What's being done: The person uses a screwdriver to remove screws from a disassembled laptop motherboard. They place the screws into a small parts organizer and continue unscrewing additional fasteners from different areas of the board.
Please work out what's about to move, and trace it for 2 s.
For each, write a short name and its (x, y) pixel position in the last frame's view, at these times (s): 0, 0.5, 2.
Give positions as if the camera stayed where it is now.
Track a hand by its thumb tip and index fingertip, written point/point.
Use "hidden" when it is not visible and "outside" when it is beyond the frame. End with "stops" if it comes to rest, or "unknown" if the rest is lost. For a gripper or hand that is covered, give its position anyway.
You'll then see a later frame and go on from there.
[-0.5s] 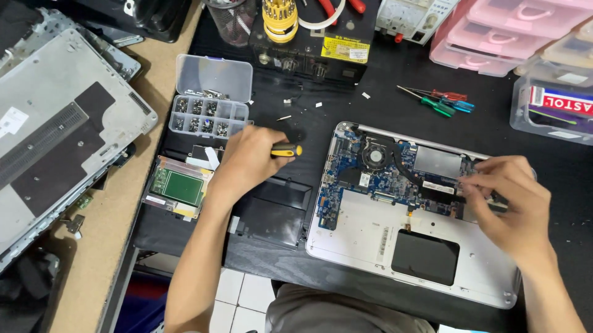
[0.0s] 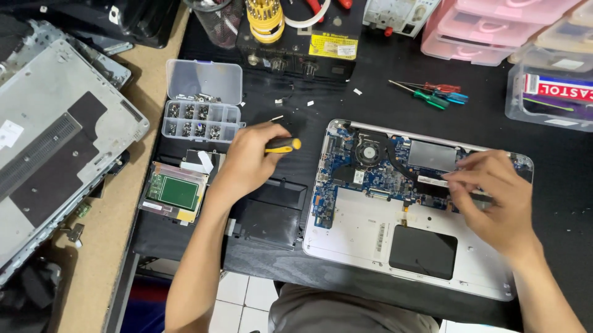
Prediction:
yellow and black screwdriver: (282, 145) (319, 240) (393, 282)
left hand: (282, 153)/(288, 146) (379, 235)/(367, 194) (420, 231)/(429, 201)
right hand: (450, 181)/(445, 181) (416, 240)/(401, 230) (420, 225)/(414, 228)

